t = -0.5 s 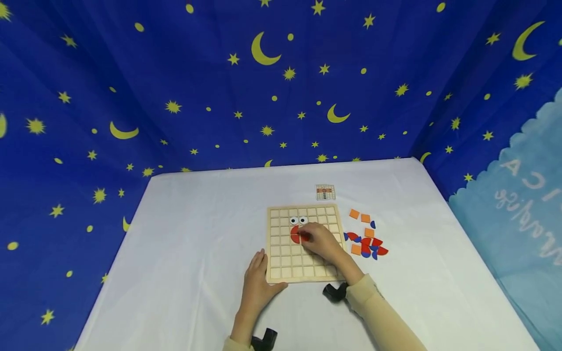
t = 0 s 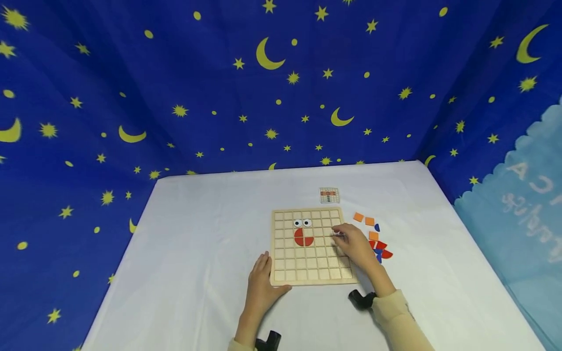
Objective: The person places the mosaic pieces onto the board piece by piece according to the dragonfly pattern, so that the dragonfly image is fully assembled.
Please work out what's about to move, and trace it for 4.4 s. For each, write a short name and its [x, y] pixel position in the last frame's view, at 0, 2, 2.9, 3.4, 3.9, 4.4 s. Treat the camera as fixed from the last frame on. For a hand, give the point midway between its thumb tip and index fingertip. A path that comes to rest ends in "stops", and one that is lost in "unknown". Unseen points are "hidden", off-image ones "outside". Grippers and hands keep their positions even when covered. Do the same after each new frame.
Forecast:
red quarter-circle tile: hidden [358, 241] [325, 230] [311, 235] stops
right hand: [330, 234] [352, 240] [318, 229] [306, 233] stops

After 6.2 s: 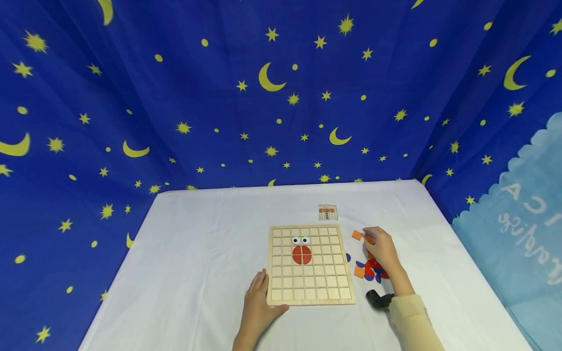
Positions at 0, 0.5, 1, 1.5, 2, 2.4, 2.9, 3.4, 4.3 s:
orange square tile: [369, 239] [368, 240] [366, 240] [359, 238] [340, 238] [325, 241] [319, 244] [316, 247] [316, 249]
right hand: [363, 237] [363, 238] [362, 238] [355, 236] [336, 235] [320, 239] [312, 244] stops

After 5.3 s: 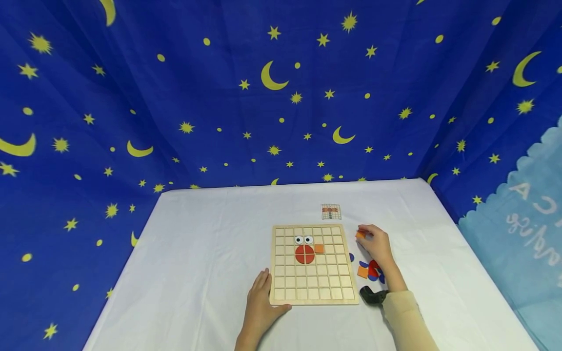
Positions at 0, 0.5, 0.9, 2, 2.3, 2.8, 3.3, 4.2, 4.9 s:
orange square tile: [360, 235] [361, 236] [360, 236] [342, 241] [332, 248] [320, 258] stops
right hand: [356, 233] [358, 234] [358, 234] [339, 240] [329, 246] [316, 258] [316, 258] [321, 254] [361, 247]

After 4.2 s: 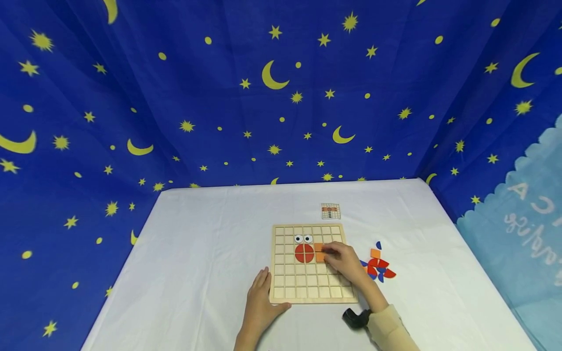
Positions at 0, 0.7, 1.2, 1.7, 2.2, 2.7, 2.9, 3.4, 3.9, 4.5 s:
orange square tile: [375, 253] [375, 253] [376, 252] [375, 253] [374, 253] [356, 247] [345, 242] [321, 239] [303, 242] [289, 246]
right hand: [321, 253] [360, 246] [368, 250] [370, 250] [369, 250] [350, 243] [339, 241] [316, 236] [299, 239] [284, 244]

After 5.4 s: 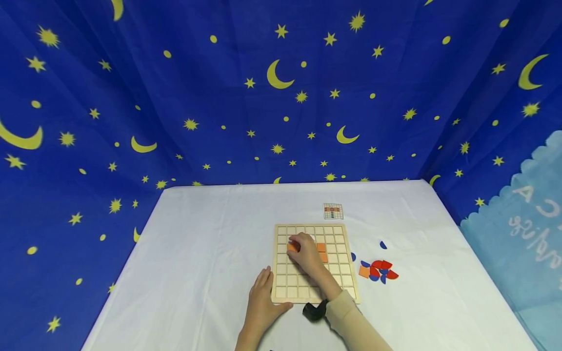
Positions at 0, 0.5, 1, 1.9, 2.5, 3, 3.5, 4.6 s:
right hand: [286, 245] [312, 241] [317, 241] [357, 254] [363, 268] [367, 275] [367, 273] [360, 271]

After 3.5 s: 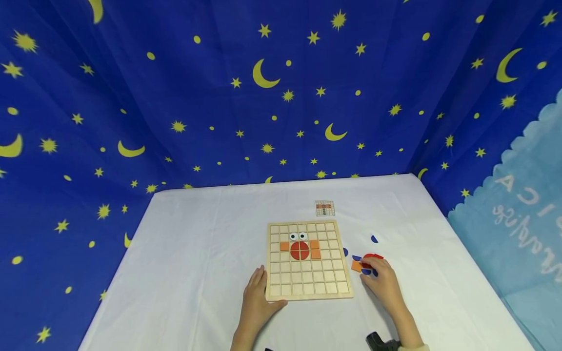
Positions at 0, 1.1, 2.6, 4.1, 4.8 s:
orange square tile: [357, 266] [354, 265] [312, 250] [284, 254] [284, 255]
right hand: [359, 268] [351, 266] [310, 250] [281, 254] [281, 255]

